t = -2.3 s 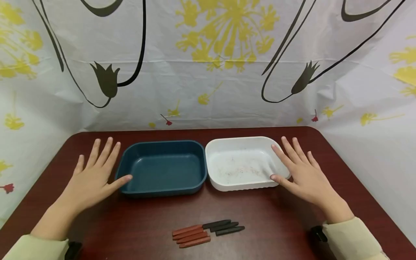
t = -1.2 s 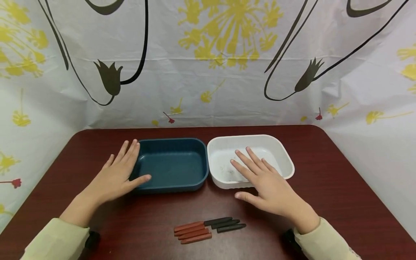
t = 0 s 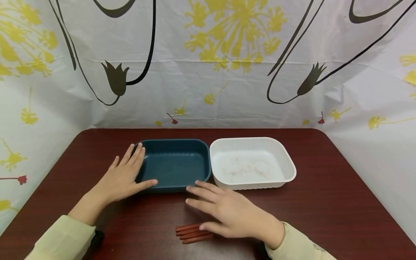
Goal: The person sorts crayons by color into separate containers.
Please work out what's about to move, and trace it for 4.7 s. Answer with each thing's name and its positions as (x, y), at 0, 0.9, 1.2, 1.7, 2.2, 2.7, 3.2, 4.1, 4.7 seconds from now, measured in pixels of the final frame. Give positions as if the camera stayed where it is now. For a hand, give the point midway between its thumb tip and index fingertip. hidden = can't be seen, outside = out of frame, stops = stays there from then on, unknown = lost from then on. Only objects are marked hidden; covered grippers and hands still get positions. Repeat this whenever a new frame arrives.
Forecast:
red crayon: (190, 227) (190, 227) (191, 227) (191, 225) (190, 223) (188, 216) (190, 200) (180, 171) (175, 176)
right hand: (196, 214) (193, 229) (197, 229) (197, 228) (197, 224) (193, 218) (196, 203) (185, 175) (179, 178)

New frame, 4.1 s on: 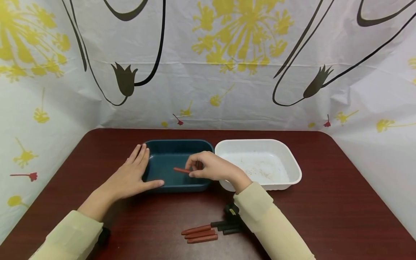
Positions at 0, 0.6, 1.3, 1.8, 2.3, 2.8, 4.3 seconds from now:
red crayon: (186, 171) (180, 176) (183, 182) stops
right hand: (191, 174) (184, 178) (187, 182) (186, 180) (195, 176) (201, 188) (201, 229)

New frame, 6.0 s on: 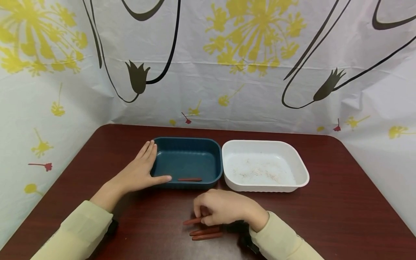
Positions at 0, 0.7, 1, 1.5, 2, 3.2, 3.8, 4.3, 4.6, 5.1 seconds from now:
red crayon: (197, 220) (198, 200) (201, 187) (197, 169) (191, 172) (191, 179) stops
right hand: (204, 220) (205, 201) (207, 188) (203, 172) (196, 173) (195, 175) (203, 171) (212, 179) (215, 189) (213, 208)

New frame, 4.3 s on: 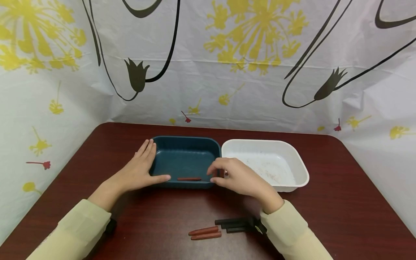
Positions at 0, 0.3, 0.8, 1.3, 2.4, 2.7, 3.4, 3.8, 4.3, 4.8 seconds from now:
red crayon: (203, 230) (203, 230) (203, 230) (203, 230) (202, 228) (200, 224) (202, 204) (201, 189) (198, 178) (192, 173)
right hand: (212, 179) (215, 189) (212, 208) (210, 225) (212, 229) (208, 224) (206, 205) (208, 191) (205, 180) (199, 175)

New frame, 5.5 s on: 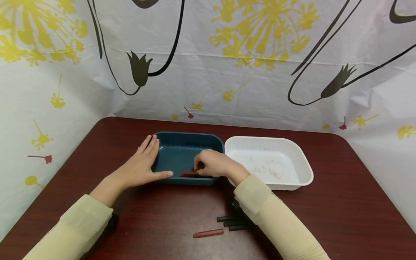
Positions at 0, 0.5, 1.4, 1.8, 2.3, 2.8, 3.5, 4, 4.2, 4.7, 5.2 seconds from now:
red crayon: (209, 233) (209, 233) (209, 233) (209, 233) (209, 233) (209, 233) (207, 233) (205, 231) (202, 228) (203, 215) (206, 194)
right hand: (199, 173) (199, 171) (207, 178) (210, 190) (210, 212) (211, 230) (215, 236) (213, 234) (209, 232) (209, 217) (212, 195)

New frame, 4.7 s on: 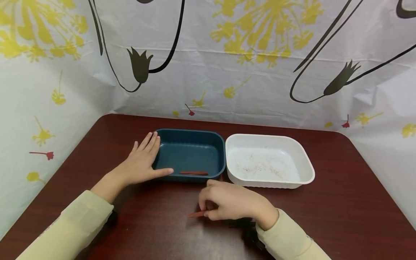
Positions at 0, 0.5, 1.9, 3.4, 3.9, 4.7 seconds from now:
red crayon: (203, 213) (206, 192) (196, 167) (195, 172) stops
right hand: (209, 215) (212, 193) (199, 169) (210, 163) (235, 152) (286, 146)

